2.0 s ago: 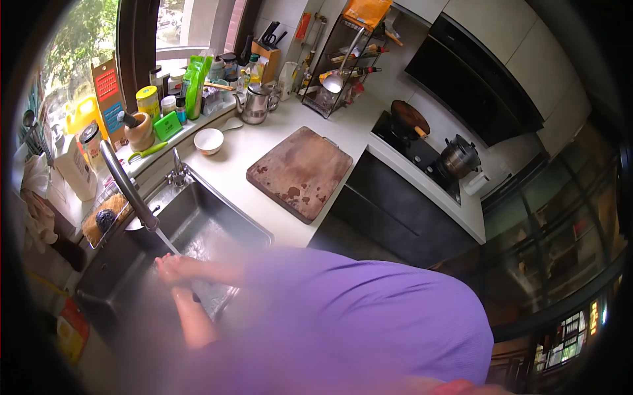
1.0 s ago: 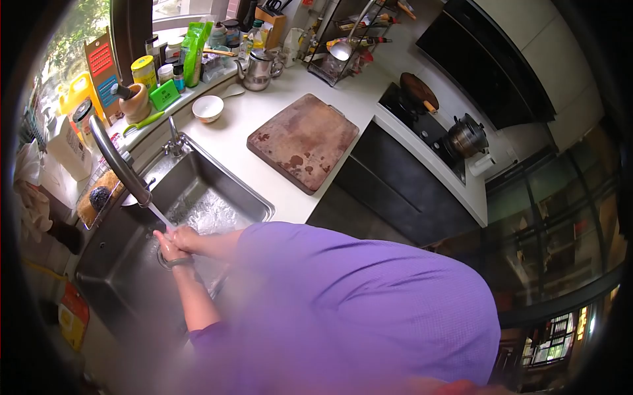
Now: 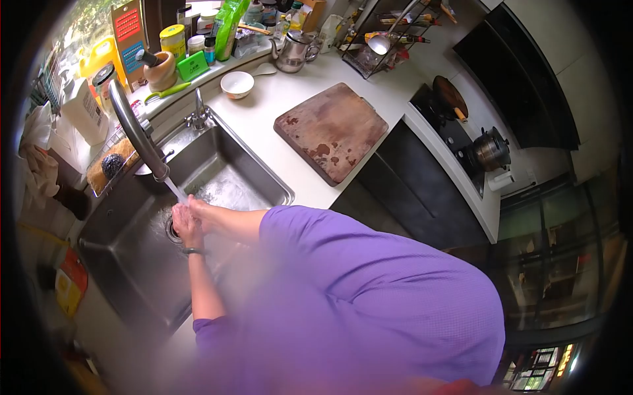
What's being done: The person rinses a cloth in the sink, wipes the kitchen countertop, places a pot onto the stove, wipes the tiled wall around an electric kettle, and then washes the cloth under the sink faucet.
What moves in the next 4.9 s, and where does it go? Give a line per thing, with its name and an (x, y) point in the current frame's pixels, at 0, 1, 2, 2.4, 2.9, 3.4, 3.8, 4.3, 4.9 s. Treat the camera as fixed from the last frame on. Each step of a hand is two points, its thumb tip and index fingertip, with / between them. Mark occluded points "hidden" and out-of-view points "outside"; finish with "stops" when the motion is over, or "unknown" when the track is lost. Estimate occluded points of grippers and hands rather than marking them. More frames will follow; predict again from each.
beige cleaning cloth: (188, 210) (200, 212) (191, 201) (197, 212) (190, 217) (186, 213) (186, 227) (183, 235) (194, 232)
left hand: (188, 208)/(186, 206) (193, 207)/(192, 203) (193, 204)/(188, 201) (195, 216)/(188, 216) (196, 217)/(195, 214) (187, 218)/(182, 213) (192, 227)/(192, 227) (179, 237)/(184, 227) (177, 226)/(178, 221)
right hand: (190, 194)/(177, 214) (163, 146)/(167, 143) (195, 192)/(192, 205) (185, 201)/(191, 212) (178, 208)/(188, 207) (182, 210)/(191, 208) (173, 224)/(183, 220) (175, 225)/(183, 217) (190, 219)/(188, 217)

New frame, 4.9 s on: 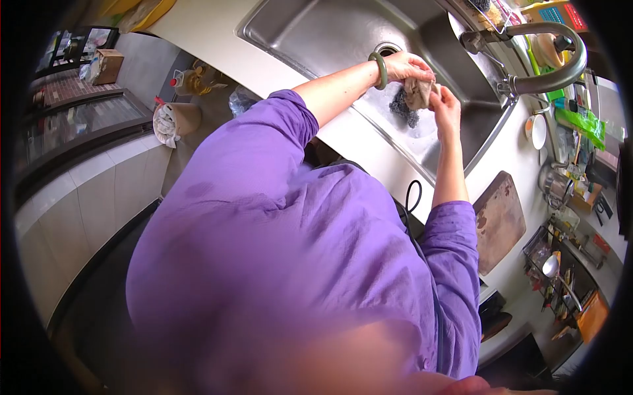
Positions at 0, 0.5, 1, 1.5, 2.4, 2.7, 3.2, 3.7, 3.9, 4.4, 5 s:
beige cleaning cloth: (419, 93) (384, 64) (461, 96) (464, 107) (497, 315) (458, 352) (483, 341) (523, 297) (523, 301) (513, 319) (533, 284)
left hand: (431, 77)/(430, 75) (419, 62)/(414, 60) (410, 57)/(425, 50) (398, 40)/(397, 34) (504, 315)/(505, 313) (452, 371)/(445, 370) (481, 347)/(479, 349) (527, 289)/(529, 285) (529, 274)/(528, 265) stops
right hand: (433, 89)/(431, 85) (387, 81)/(384, 61) (480, 98)/(475, 93) (499, 108)/(495, 104) (495, 317)/(500, 307) (453, 346)/(459, 336) (481, 343)/(488, 335) (521, 308)/(525, 301) (524, 308)/(523, 304) (518, 309)/(515, 312) (535, 282)/(534, 281)

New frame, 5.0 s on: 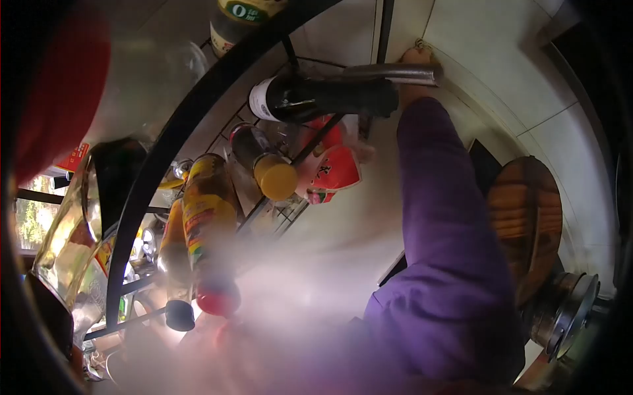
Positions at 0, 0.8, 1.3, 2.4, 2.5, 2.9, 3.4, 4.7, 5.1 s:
beige cleaning cloth: (420, 49) (398, 85) (378, 116) (453, 97) (450, 90) (429, 86) (404, 112) (333, 328) (394, 356)
left hand: (231, 335)/(234, 323) (237, 329)/(240, 316) (236, 333)/(234, 318) (244, 314)/(245, 300) (244, 314)/(245, 299) (241, 325)/(242, 309) (234, 332)/(233, 313) (217, 392)/(220, 376) outside
right hand: (410, 49)/(412, 51) (395, 76)/(399, 71) (374, 116)/(376, 113) (444, 85)/(455, 98) (433, 82)/(445, 90) (410, 72)/(417, 68) (391, 114)/(388, 105) (340, 335)/(338, 336) (399, 360)/(400, 358)

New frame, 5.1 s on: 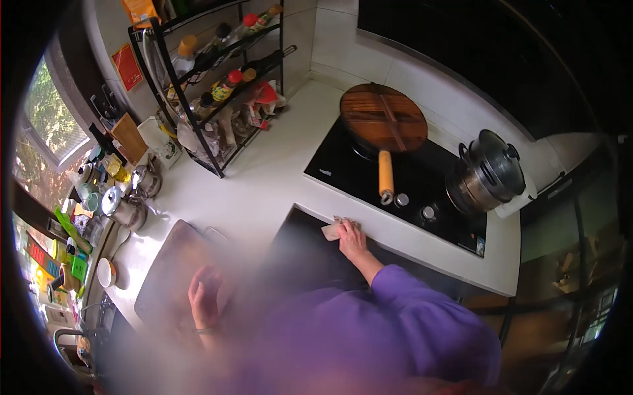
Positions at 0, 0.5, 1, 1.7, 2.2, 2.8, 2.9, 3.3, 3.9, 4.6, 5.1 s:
beige cleaning cloth: (336, 229) (446, 227) (451, 122) (468, 93) (377, 56) (395, 75) (377, 67) (373, 91) (371, 65) (376, 81) (424, 112)
wok with wooden lid: (383, 118) (383, 118) (383, 118) (383, 118) (383, 118) (379, 123) (377, 124) (374, 129) (378, 130) (378, 134) (380, 135)
left hand: (201, 283)/(205, 267) (283, 311)/(285, 294) (225, 260)/(231, 251) (251, 220)/(250, 217) (301, 180)/(297, 182) (383, 155)/(377, 153) (382, 149)/(376, 149) (378, 151)/(370, 153) (374, 149)/(369, 150) (374, 143)/(370, 145) (373, 151)/(368, 150)
right hand: (343, 234)/(342, 230) (449, 231)/(446, 215) (457, 122)/(454, 113) (471, 92)/(469, 94) (384, 56)/(383, 53) (399, 74)/(394, 71) (381, 68)/(376, 65) (381, 94)/(375, 92) (382, 69)/(378, 67) (379, 81)/(377, 80) (427, 113)/(420, 109)

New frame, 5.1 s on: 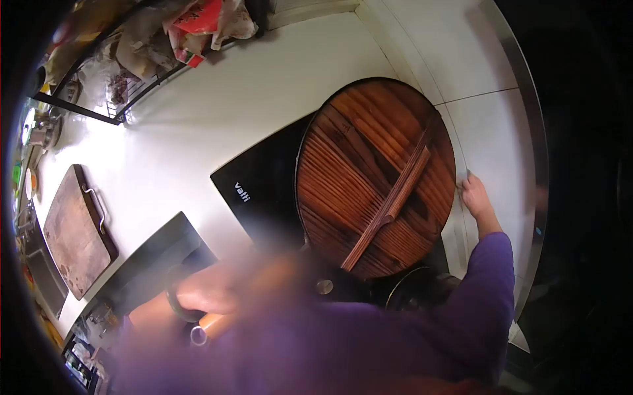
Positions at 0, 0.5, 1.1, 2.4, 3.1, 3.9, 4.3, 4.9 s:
beige cleaning cloth: (463, 184) (447, 83) (474, 129) outside outside outside (308, 9) (239, 368)
wok with wooden lid: (376, 179) (381, 176) (386, 176) hidden (411, 171) stops
left hand: (274, 310)/(284, 277) (270, 308)/(282, 277) (223, 328)/(237, 306) (32, 247)/(41, 238) (37, 239)/(45, 232) (54, 252)/(60, 247) (50, 254)/(57, 248) (133, 333)/(146, 268)
right hand: (465, 188)/(462, 176) (454, 95)/(451, 88) (485, 126)/(486, 127) unknown

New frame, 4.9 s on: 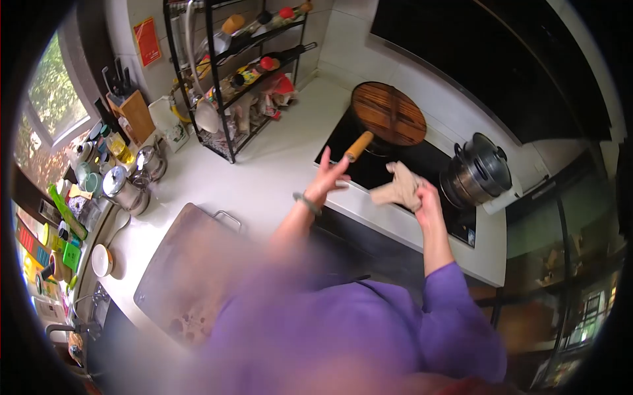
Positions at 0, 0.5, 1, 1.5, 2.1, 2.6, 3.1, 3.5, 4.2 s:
beige cleaning cloth: (400, 188) (446, 293) (415, 314) (448, 294) (484, 267) (541, 191) (490, 133) (485, 140) hidden
left hand: (346, 161)/(330, 154) (369, 161)/(360, 157) unknown
right hand: (415, 194)/(409, 176) (455, 297)/(452, 282) (425, 317)/(421, 306) (389, 348)/(383, 337) (491, 274)/(490, 262) (545, 191)/(544, 185) (495, 138)/(492, 133) (487, 149)/(483, 144) (478, 147)/(474, 145)

